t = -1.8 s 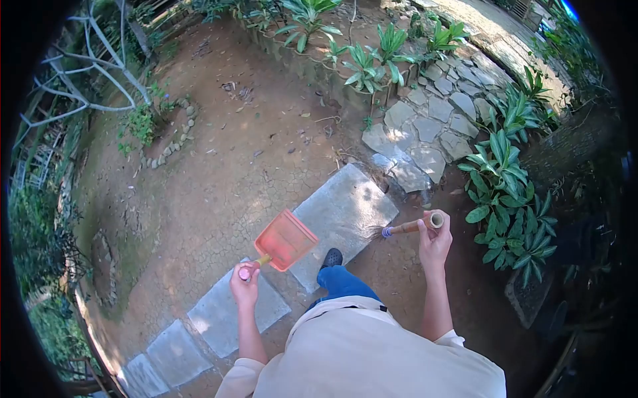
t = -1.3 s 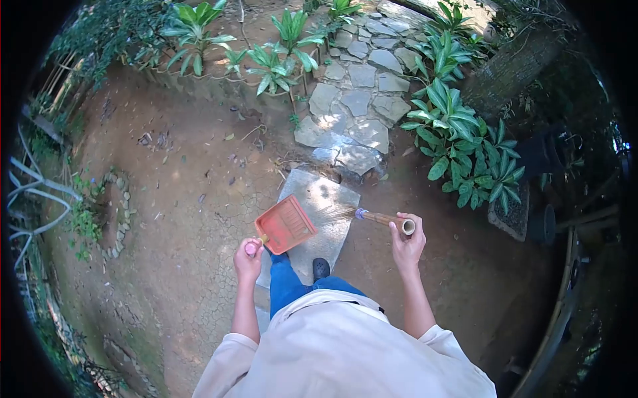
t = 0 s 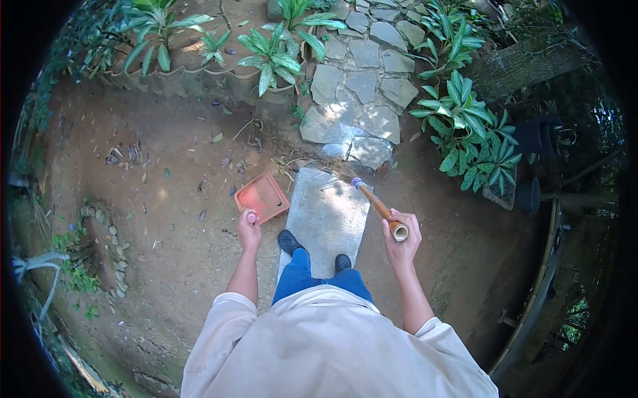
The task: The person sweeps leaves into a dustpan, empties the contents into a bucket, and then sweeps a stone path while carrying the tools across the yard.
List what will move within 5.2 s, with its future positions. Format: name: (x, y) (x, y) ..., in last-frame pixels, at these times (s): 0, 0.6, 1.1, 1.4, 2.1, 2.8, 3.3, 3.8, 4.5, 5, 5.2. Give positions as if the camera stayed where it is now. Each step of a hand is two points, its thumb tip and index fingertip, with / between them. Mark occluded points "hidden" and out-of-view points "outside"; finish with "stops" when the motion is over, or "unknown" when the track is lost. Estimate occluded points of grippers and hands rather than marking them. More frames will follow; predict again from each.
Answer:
orange long-handled dustpan: (261, 199) (260, 206) (256, 212) (247, 214) (236, 215) (238, 221) (247, 221) (248, 223) (243, 233) (247, 243) (247, 253)
bamboo-handled broom: (368, 194) (350, 188) (316, 191) (307, 192) (270, 190) (256, 199) (265, 181) (268, 199) (279, 205) (257, 232) (258, 231)
left hand: (257, 219)/(254, 214) (252, 227)/(247, 221) (247, 230)/(240, 227) (242, 235)/(235, 232) (242, 238)/(234, 233) (248, 241)/(240, 238) (255, 244)/(246, 242) (257, 249)/(248, 246) (252, 262)/(244, 260) (252, 270)/(245, 267) (250, 276)/(243, 273)
right hand: (384, 222)/(392, 218) (353, 217)/(356, 213) (352, 227)/(354, 222) (325, 232)/(325, 229) (300, 231)/(297, 227) (299, 226)/(296, 222) (295, 211)/(293, 207) (320, 208)/(318, 202) (310, 220)/(309, 217) (313, 240)/(311, 236) (309, 241)/(308, 239)

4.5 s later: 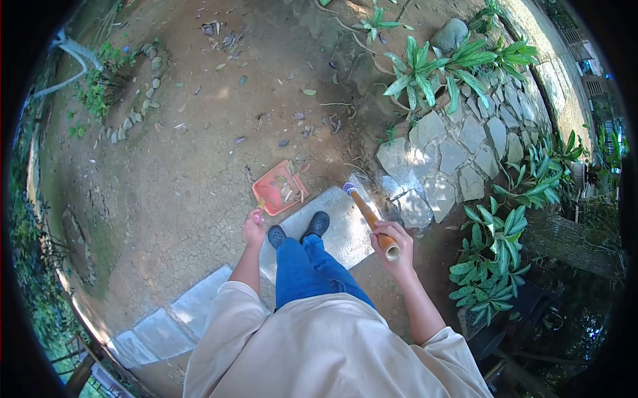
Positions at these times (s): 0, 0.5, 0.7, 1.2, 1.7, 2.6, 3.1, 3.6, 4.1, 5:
orange long-handled dustpan: (278, 189) (274, 200) (267, 208) (238, 217) (232, 222) (248, 214) (249, 214) (251, 213) (235, 217) (227, 227)
bamboo-handled broom: (359, 201) (324, 208) (325, 208) (313, 224) (263, 257) (292, 213) (291, 215) (274, 227) (259, 226) (242, 249)
left hand: (263, 219)/(258, 211) (258, 225)/(254, 218) (251, 229)/(248, 222) (228, 242)/(227, 233) (228, 246)/(226, 238) (239, 237)/(235, 231) (243, 240)/(236, 232) (243, 241)/(237, 233) (229, 249)/(223, 241) (222, 257)/(216, 250)
right hand: (373, 237)/(376, 233) (369, 257)/(373, 254) (363, 255)/(366, 253) (333, 257)/(336, 254) (296, 281)/(299, 279) (314, 246)/(315, 243) (336, 251)/(338, 247) (302, 257)/(302, 253) (306, 265)/(307, 261) (285, 281)/(283, 279)

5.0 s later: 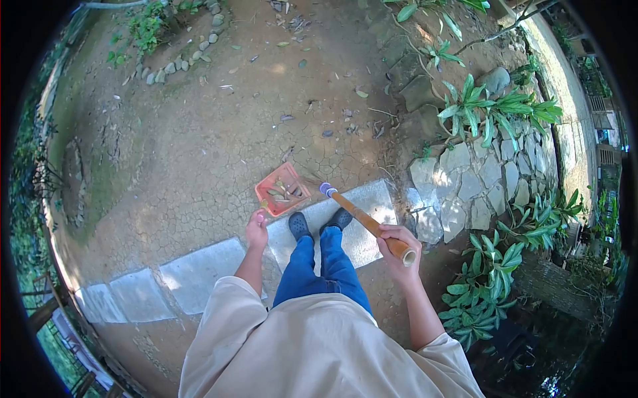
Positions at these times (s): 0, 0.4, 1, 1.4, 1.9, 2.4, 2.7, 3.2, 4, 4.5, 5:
orange long-handled dustpan: (281, 190) (276, 194) (256, 196) (256, 196) (254, 197) (253, 201) (254, 204) (245, 208) (239, 206) (225, 199) (226, 203)
bamboo-handled broom: (343, 202) (344, 186) (309, 168) (304, 188) (323, 175) (306, 218) (293, 207) (283, 187) (258, 177) (230, 142) (229, 175)
left hand: (265, 220)/(261, 211) (250, 227)/(244, 218) (246, 225)/(238, 219) (247, 224)/(237, 220) (241, 231)/(233, 227) (241, 235)/(238, 226) (241, 237)/(237, 229) (232, 239)/(225, 234) (231, 239)/(223, 237) (223, 234)/(216, 233) (226, 236)/(218, 237)
right hand: (380, 240)/(383, 236) (376, 222)/(381, 217) (325, 208)/(326, 204) (353, 220)/(355, 214) (350, 207)/(353, 203) (322, 239)/(325, 234) (331, 232)/(335, 227) (331, 213)/(335, 209) (311, 193)/(311, 187) (265, 160)/(264, 154) (281, 176)/(278, 170)

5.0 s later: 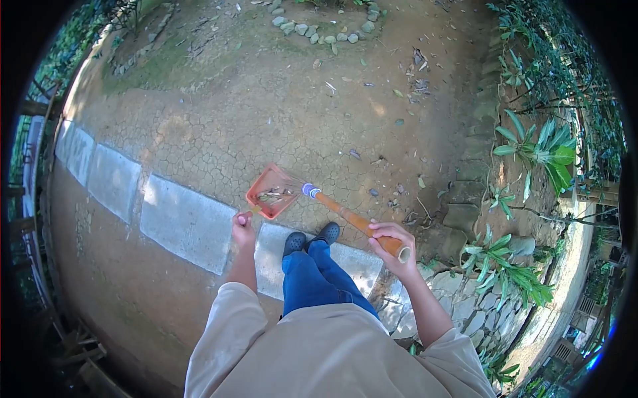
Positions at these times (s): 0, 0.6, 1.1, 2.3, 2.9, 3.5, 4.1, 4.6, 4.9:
orange long-handled dustpan: (272, 193) (277, 202) (278, 205) (334, 155) (340, 153) (374, 150) (385, 147) (389, 150) (387, 156)
bamboo-handled broom: (328, 202) (356, 217) (342, 235) (423, 166) (436, 167) (460, 170) (466, 180) (470, 204) (442, 197)
left hand: (249, 219)/(242, 214) (253, 227)/(248, 220) (258, 222)/(252, 215) (311, 168)/(304, 161) (317, 161)/(310, 154) (351, 152)/(347, 144) (363, 146)/(360, 137) (371, 141)/(372, 133) (371, 144)/(374, 137)
right hand: (370, 241)/(374, 236) (368, 258)/(373, 255) (381, 277)/(387, 274) (425, 199)/(430, 197) (457, 209)/(462, 207) (464, 198)/(469, 197) (480, 224)/(484, 223) (463, 232)/(469, 233) (433, 228)/(439, 229)

